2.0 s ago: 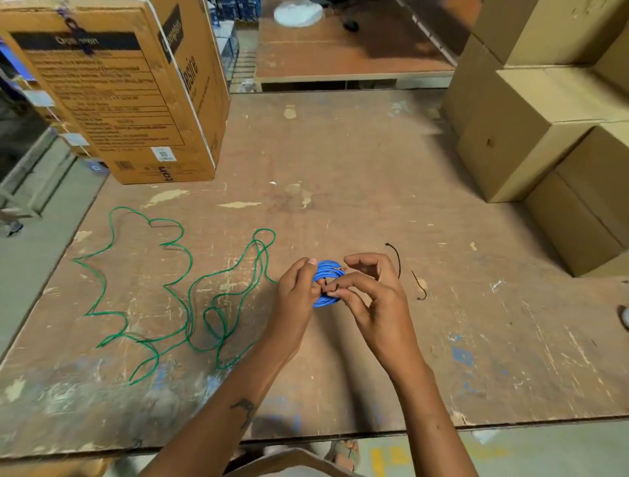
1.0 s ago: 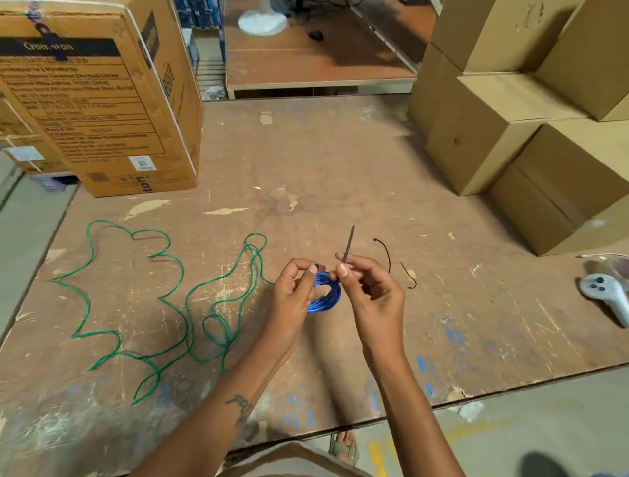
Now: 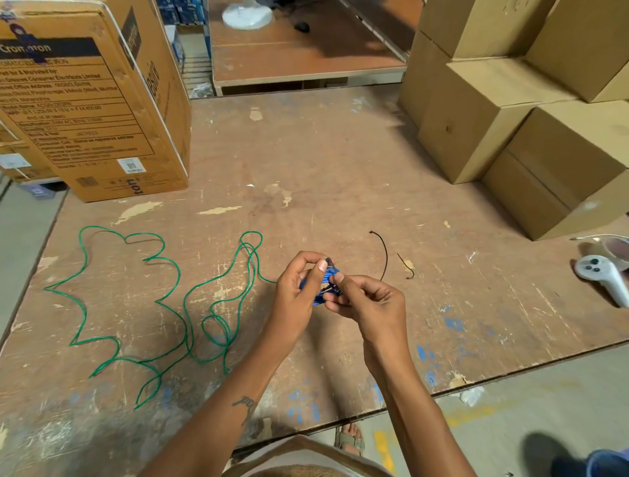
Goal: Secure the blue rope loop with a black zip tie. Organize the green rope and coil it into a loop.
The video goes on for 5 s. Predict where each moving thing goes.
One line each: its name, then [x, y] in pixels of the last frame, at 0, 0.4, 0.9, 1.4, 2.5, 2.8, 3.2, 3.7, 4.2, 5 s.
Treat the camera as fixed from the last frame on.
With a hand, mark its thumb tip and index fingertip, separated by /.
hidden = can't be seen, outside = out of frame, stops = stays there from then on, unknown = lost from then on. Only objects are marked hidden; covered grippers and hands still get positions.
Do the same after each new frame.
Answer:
blue rope coil: [323, 285] [326, 287] [325, 297] [327, 292] [324, 281] [316, 282] [318, 289] [318, 264] [327, 221] [322, 215]
black zip tie: [333, 278] [335, 280] [337, 275] [339, 273] [317, 242] [321, 228] [323, 234] [327, 217] [332, 191] [329, 196]
left hand: [322, 263]/[328, 268] [327, 268]/[332, 271] [332, 277]/[336, 281] [333, 272]/[338, 277] [319, 258]/[320, 268] [318, 256]/[310, 270] [317, 265]/[308, 274] [319, 241]/[319, 242] [319, 209]/[319, 208] [301, 216]/[300, 211]
right hand: [337, 278]/[332, 285] [343, 284]/[340, 293] [345, 281]/[340, 292] [341, 259]/[338, 267] [324, 240]/[312, 255] [321, 245]/[316, 251] [321, 249]/[318, 255] [328, 248]/[326, 227] [332, 206]/[333, 198] [327, 220]/[328, 210]

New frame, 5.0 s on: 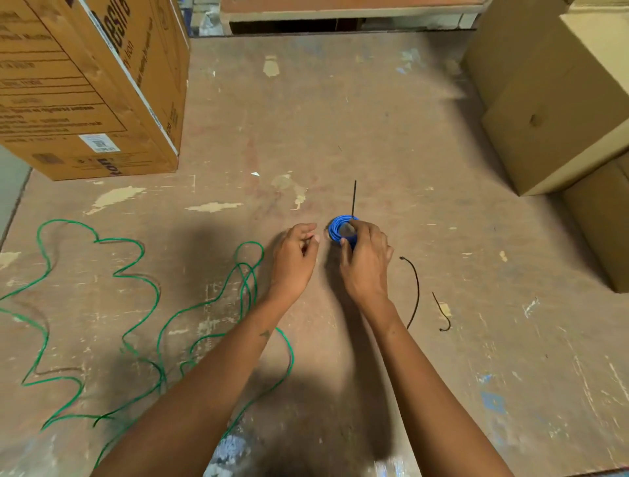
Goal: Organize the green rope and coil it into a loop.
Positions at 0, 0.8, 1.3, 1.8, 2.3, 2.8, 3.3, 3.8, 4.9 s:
green rope: [228, 305] [245, 330] [270, 326] [277, 331] [275, 375] [293, 368] [288, 368] [285, 388] [274, 369]
left hand: [314, 237]/[314, 228] [169, 377]/[153, 351] [141, 390]/[135, 361] [162, 395]/[172, 386] [238, 453]/[241, 461] [195, 464]/[192, 463] [215, 450]/[244, 447] outside/[273, 451] outside
right hand: [347, 244]/[350, 228] [192, 381]/[209, 341] [244, 373]/[237, 359] [237, 406]/[239, 387] outside/[236, 460] [330, 459]/[342, 441] [303, 417]/[306, 398] [268, 461]/[261, 476] outside/[412, 470]

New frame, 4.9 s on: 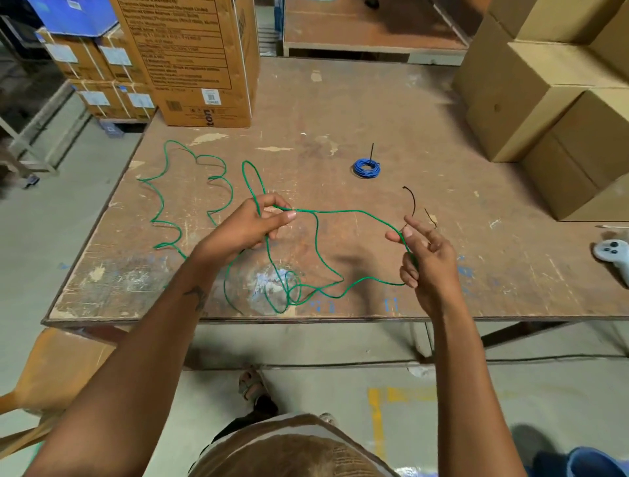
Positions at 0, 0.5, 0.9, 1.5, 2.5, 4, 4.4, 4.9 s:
green rope: [305, 266] [305, 284] [307, 281] [305, 285] [363, 301] [363, 287] [336, 262] [341, 211]
left hand: [295, 211]/[290, 211] [338, 227]/[352, 227] [335, 219]/[358, 218] [323, 226]/[327, 229] [335, 275]/[330, 269] [316, 210]/[311, 226] [294, 216]/[304, 222] [299, 205]/[310, 205]
right hand: [405, 232]/[404, 223] [338, 252]/[325, 245] [339, 261]/[376, 243] [380, 324]/[357, 278] [363, 273]/[349, 284] [384, 219]/[360, 208] [365, 206]/[347, 192] [349, 141]/[337, 137]

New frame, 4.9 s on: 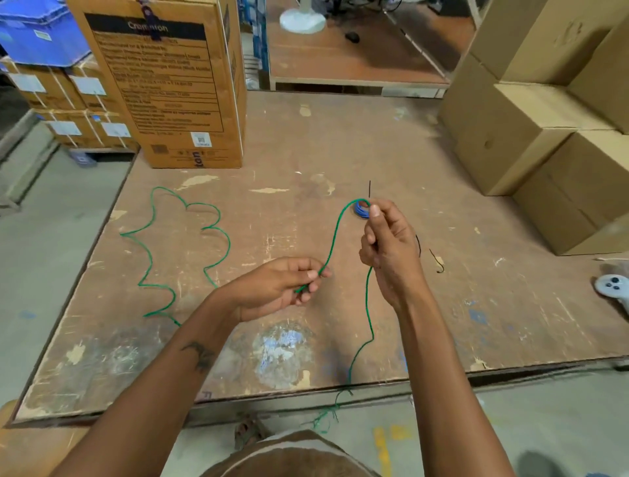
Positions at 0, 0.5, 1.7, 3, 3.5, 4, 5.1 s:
green rope: [368, 285] [337, 217] [334, 217] [363, 228] [332, 221] [358, 243] [327, 222]
left hand: [318, 277]/[330, 277] [332, 229]/[341, 244] [327, 195]/[346, 204] [353, 230]/[371, 230] [330, 202]/[341, 208] [356, 237]/[375, 233] [322, 206]/[338, 212]
right hand: [372, 209]/[360, 206] [326, 226]/[322, 235] [341, 259]/[324, 259] [396, 183]/[383, 192] [340, 281]/[325, 281] [363, 214]/[360, 220] [332, 287]/[319, 290]

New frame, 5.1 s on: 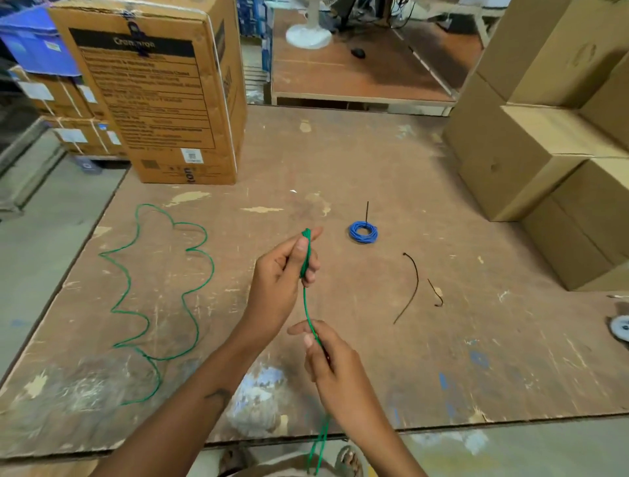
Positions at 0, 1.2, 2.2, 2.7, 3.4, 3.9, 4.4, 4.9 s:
green rope: [306, 259] [308, 271] [283, 204] [269, 234] [334, 282] [283, 228] [278, 244] [289, 242]
left hand: [300, 242]/[319, 247] [297, 257]/[327, 259] [271, 187]/[295, 189] [260, 213]/[274, 209] [328, 270]/[350, 280] [278, 215]/[294, 235] [273, 224]/[292, 227] [286, 227]/[304, 229]
right hand: [308, 333]/[293, 336] [318, 305]/[323, 329] [336, 320]/[338, 307] [317, 322]/[313, 327] [340, 255]/[335, 263] [286, 365]/[264, 347] [298, 408]/[283, 384] [359, 375]/[360, 375]

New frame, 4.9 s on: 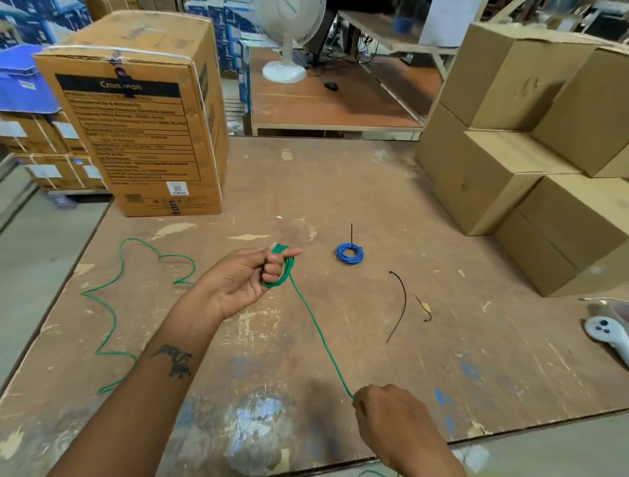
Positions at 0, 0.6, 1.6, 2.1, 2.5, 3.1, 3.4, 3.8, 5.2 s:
green rope: [282, 269] [269, 249] [304, 283] [299, 295] [320, 298] [318, 278] [310, 264] [347, 323] [308, 293]
left hand: [278, 254]/[296, 255] [261, 227]/[278, 231] [296, 269]/[321, 270] [289, 277]/[302, 279] [315, 287]/[328, 288] [313, 265]/[335, 259] [307, 265]/[314, 279] [340, 325]/[358, 325] [304, 287]/[323, 271]
right hand: [360, 397]/[360, 397] [308, 412]/[295, 394] [309, 326]/[293, 332] [310, 377]/[298, 384] [346, 308]/[329, 320] [319, 344]/[304, 352] [328, 370]/[306, 364] [372, 259]/[367, 270] [310, 367]/[293, 355]

